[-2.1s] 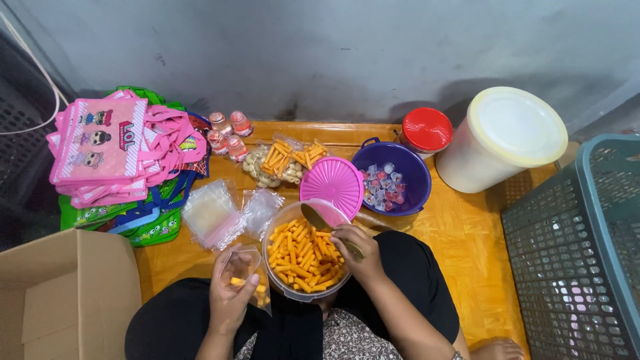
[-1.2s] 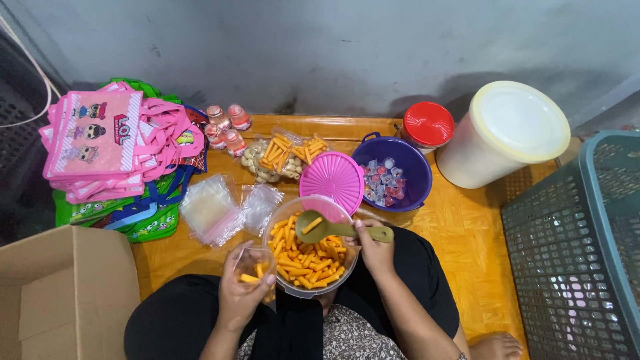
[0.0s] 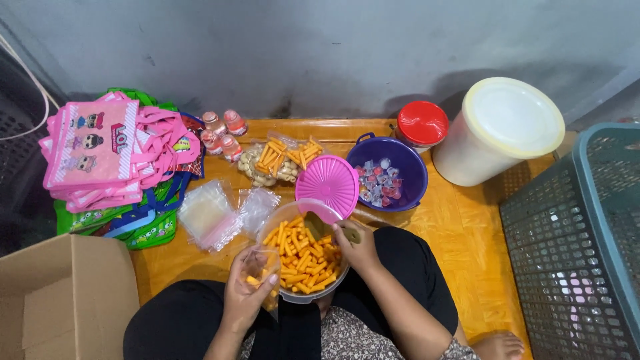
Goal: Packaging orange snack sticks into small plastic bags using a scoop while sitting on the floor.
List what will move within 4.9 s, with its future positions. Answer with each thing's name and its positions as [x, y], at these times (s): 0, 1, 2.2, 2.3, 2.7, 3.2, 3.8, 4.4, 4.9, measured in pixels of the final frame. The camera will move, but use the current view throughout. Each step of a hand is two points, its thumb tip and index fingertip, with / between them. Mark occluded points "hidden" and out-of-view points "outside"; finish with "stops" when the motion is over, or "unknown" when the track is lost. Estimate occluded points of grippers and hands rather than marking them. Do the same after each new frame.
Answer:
olive green plastic scoop: [329, 229] [314, 267] [318, 248] [318, 249] [313, 252] [326, 264] [338, 245] [339, 244] [336, 240]
small clear plastic bag of orange snack sticks: [262, 277] [269, 275] [256, 275] [255, 275] [249, 278] [270, 276] [267, 279] [265, 278] [262, 278]
left hand: [276, 276]/[259, 247] [289, 283]/[267, 250] [273, 281]/[251, 250] [271, 280]/[251, 250] [267, 282]/[241, 251] [290, 285]/[265, 250] [270, 273]/[268, 259] [278, 281]/[263, 256] [274, 280]/[261, 256]
right hand: [334, 225]/[332, 234] [337, 301]/[333, 291] [331, 239]/[329, 242] [330, 240]/[329, 242] [328, 241]/[326, 245] [347, 278]/[342, 280] [339, 256]/[339, 250] [349, 238]/[346, 243] [338, 262]/[337, 256]

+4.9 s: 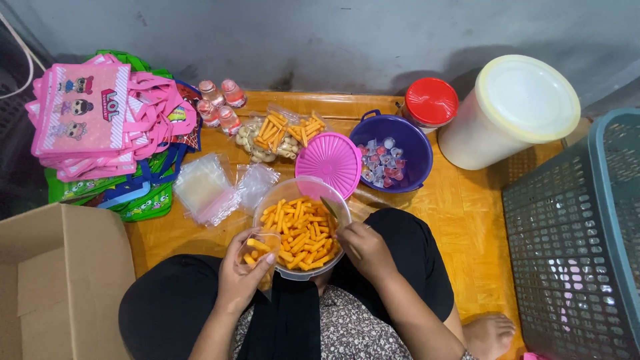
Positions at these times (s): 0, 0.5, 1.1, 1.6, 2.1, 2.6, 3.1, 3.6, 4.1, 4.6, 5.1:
olive green plastic scoop: [337, 218] [339, 231] [345, 235] [342, 235] [336, 242] [339, 230] [346, 225] [344, 229] [348, 223] [329, 225] [337, 230]
left hand: [273, 256]/[259, 232] [274, 256]/[262, 232] [277, 257]/[264, 232] [283, 263]/[265, 231] [289, 262]/[270, 230] [262, 248]/[268, 243] [266, 252]/[249, 229] [277, 253]/[262, 226] [286, 260]/[269, 232] [277, 259]/[267, 236] [252, 248]/[250, 239]
right hand: [338, 240]/[337, 234] [342, 246]/[342, 242] [366, 219]/[359, 232] [365, 222]/[357, 231] [359, 244]/[351, 254] [338, 246]/[341, 240] [359, 221]/[357, 227] [360, 220]/[358, 228] [371, 218]/[366, 223] [344, 254]/[344, 247] [351, 221]/[348, 229]

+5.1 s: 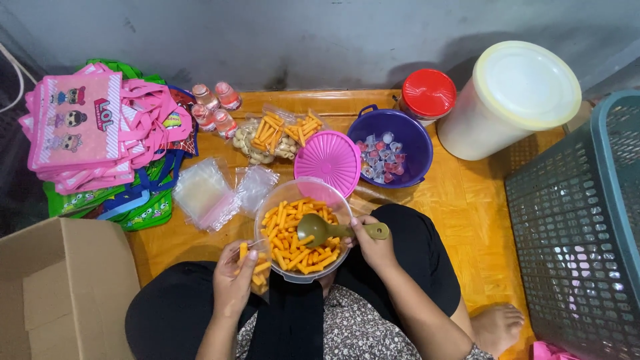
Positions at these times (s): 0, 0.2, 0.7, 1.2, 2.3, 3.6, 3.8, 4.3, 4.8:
olive green plastic scoop: [339, 230] [340, 230] [344, 224] [342, 240] [338, 217] [319, 233] [319, 233] [320, 236] [325, 226]
small clear plastic bag of orange snack sticks: [256, 266] [254, 264] [262, 262] [281, 259] [261, 262] [256, 261] [248, 263] [264, 261] [269, 268]
left hand: [254, 252]/[251, 244] [262, 257]/[250, 241] [278, 266]/[260, 239] [302, 265]/[284, 234] [277, 267]/[258, 240] [272, 264]/[251, 238] [262, 262]/[239, 240] [285, 271]/[256, 236] [272, 282]/[260, 245]
right hand: [353, 220]/[350, 228] [356, 217]/[353, 225] [370, 212]/[363, 220] [375, 237]/[365, 239] [348, 213]/[349, 216] [331, 226]/[326, 226] [335, 224]/[330, 226] [343, 243]/[336, 244] [334, 254]/[322, 237]

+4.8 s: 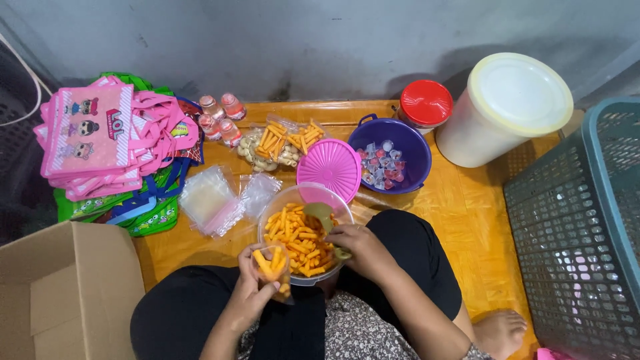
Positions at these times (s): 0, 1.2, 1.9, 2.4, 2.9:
small clear plastic bag of orange snack sticks: [273, 269] [306, 279] [307, 293] [303, 292] [311, 261]
left hand: [276, 283]/[264, 247] [318, 307]/[310, 268] [308, 312]/[311, 263] [303, 301]/[301, 261] [301, 280]/[301, 262]
right hand: [336, 256]/[325, 239] [322, 275]/[319, 269] [320, 293]/[321, 287] [312, 292]/[311, 288] [328, 255]/[327, 252]

